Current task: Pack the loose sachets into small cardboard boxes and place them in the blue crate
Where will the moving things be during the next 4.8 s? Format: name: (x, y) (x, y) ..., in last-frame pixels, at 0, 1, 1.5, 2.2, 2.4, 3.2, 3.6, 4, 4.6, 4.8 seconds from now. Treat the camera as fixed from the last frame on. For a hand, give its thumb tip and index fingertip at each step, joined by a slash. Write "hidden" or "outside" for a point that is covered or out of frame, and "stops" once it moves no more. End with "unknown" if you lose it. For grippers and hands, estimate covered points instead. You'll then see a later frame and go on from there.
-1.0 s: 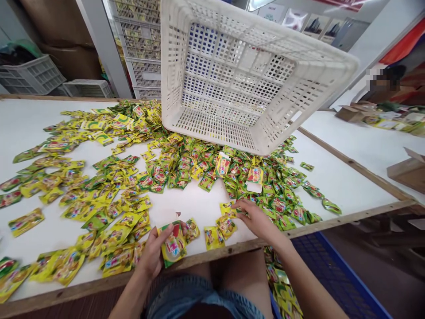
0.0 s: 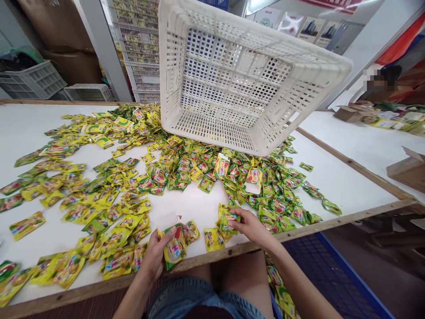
small yellow-green cardboard box: (175, 245) (185, 238) (189, 239) (186, 238) (187, 237) (183, 241) (182, 243) (183, 243) (262, 251) hidden
bunch of green and yellow sachets: (228, 221) (212, 215) (189, 219) hidden hidden hidden hidden hidden hidden hidden
left hand: (176, 226)/(178, 218) (201, 231)/(199, 235) (203, 233)/(202, 233) (199, 231)/(196, 225) (187, 230)/(179, 216) (181, 230)/(182, 223) (180, 229)/(183, 226) (180, 231)/(184, 228) (179, 232)/(180, 224) (185, 232)/(188, 230)
right hand: (229, 221)/(228, 216) (218, 214)/(214, 209) (195, 215)/(190, 216) (196, 223)/(195, 216) (196, 224)/(198, 219) (193, 226)/(189, 223) (187, 226)/(185, 226) (188, 229)/(185, 228) (252, 233)/(249, 235) (272, 211)/(273, 207)

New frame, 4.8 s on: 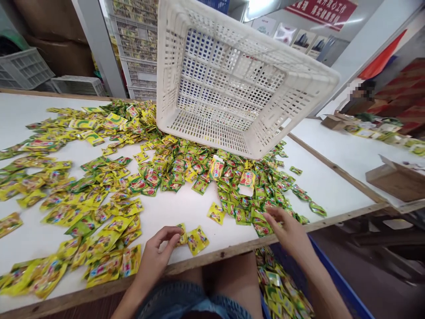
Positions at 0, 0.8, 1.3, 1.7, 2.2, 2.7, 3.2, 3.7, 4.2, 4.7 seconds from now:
small yellow-green cardboard box: (248, 182) (194, 241) (176, 239) (181, 235) (185, 236) (191, 236) (183, 237) (185, 245) stops
bunch of green and yellow sachets: hidden (218, 215) (219, 214) (215, 210) (206, 210) (206, 210) (206, 215) (193, 221) (185, 221) (185, 222)
left hand: (178, 235)/(182, 232) (200, 247)/(200, 245) (186, 228)/(184, 219) (194, 225)/(193, 220) (195, 221)/(198, 210) (201, 233)/(200, 221) (195, 231)/(193, 223) (204, 234)/(201, 238) (199, 245)/(198, 239) (199, 246)/(198, 239)
right hand: (266, 214)/(266, 210) (219, 217)/(213, 212) (224, 207)/(226, 213) (215, 208)/(219, 209) (215, 204)/(217, 206) (214, 204)/(215, 210) (204, 217)/(203, 214) (196, 213)/(196, 217) (181, 221)/(181, 217) (195, 224)/(186, 217)

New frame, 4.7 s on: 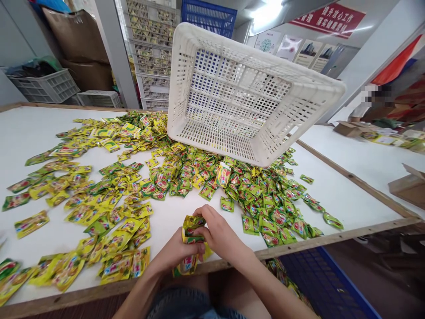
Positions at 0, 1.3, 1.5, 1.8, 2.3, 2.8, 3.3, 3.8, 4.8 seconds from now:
small yellow-green cardboard box: (190, 250) (188, 247) (186, 246) (186, 245) (184, 244) (182, 246) (181, 248) (182, 247) hidden
bunch of green and yellow sachets: (193, 225) (189, 233) (190, 230) hidden hidden hidden hidden hidden hidden
left hand: (206, 250)/(205, 243) (199, 245)/(201, 235) (197, 242)/(198, 234) (195, 240)/(195, 231) (191, 244)/(193, 231) (185, 237)/(180, 227) (181, 236)/(183, 232) (182, 233)/(184, 231) (179, 229)/(180, 226)
right hand: (203, 228)/(194, 220) (194, 232)/(189, 234) (191, 231)/(188, 229) (186, 230)/(188, 232) (179, 245)/(186, 247) (191, 235)/(187, 231) (187, 232)/(184, 231) (189, 231)/(186, 232) (217, 178)/(230, 170)

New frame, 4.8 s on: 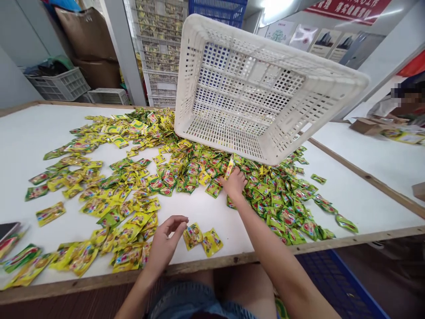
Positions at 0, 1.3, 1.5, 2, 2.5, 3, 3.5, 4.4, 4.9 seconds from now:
small yellow-green cardboard box: (230, 168) (166, 230) (161, 229) (164, 235) (180, 241) (181, 240) (184, 238) (187, 241) (184, 247)
bunch of green and yellow sachets: hidden (217, 216) (199, 227) (194, 236) (188, 208) (186, 214) (186, 220) hidden hidden
left hand: (186, 224)/(187, 221) (158, 214)/(176, 217) (153, 214)/(170, 216) (165, 220)/(169, 220) (195, 229)/(193, 231) (196, 230)/(195, 230) (202, 232)/(199, 224) (185, 235)/(181, 220) (183, 234)/(184, 225)
right hand: (224, 175)/(237, 168) (215, 220)/(217, 218) (198, 230)/(201, 227) (193, 241)/(193, 233) (194, 208)/(187, 197) (198, 216)/(187, 213) (195, 217)/(188, 216) (196, 229)/(190, 227) (191, 230)/(186, 226)

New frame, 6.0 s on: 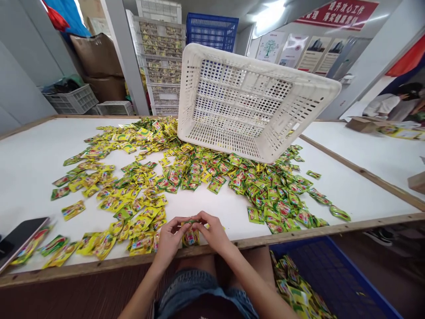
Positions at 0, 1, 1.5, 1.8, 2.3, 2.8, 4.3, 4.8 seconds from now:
large white plastic basket: (248, 105) (248, 105) (248, 105) (248, 105) (248, 105) (248, 105) (303, 57) (278, 58)
right hand: (194, 221)/(191, 220) (315, 281)/(305, 276) (299, 273)/(289, 270) (285, 244)/(277, 242) (278, 211)/(272, 210) (284, 157)/(290, 157) unknown

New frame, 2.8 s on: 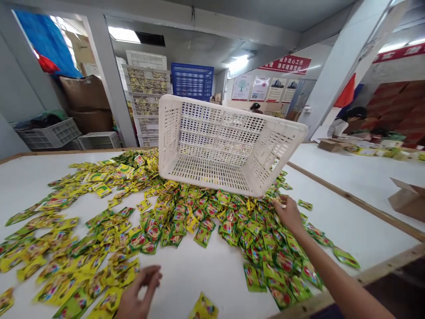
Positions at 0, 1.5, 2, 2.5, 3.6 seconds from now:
large white plastic basket: (224, 146) (271, 104) (250, 105) (208, 104) (208, 104)
pile of loose green and yellow sachets: (166, 207) (166, 207) (166, 207) (180, 163) (171, 203)
left hand: (160, 261)/(158, 255) (243, 136)/(243, 134) (238, 151)/(238, 150) (171, 142)/(167, 142) (118, 188)/(112, 180)

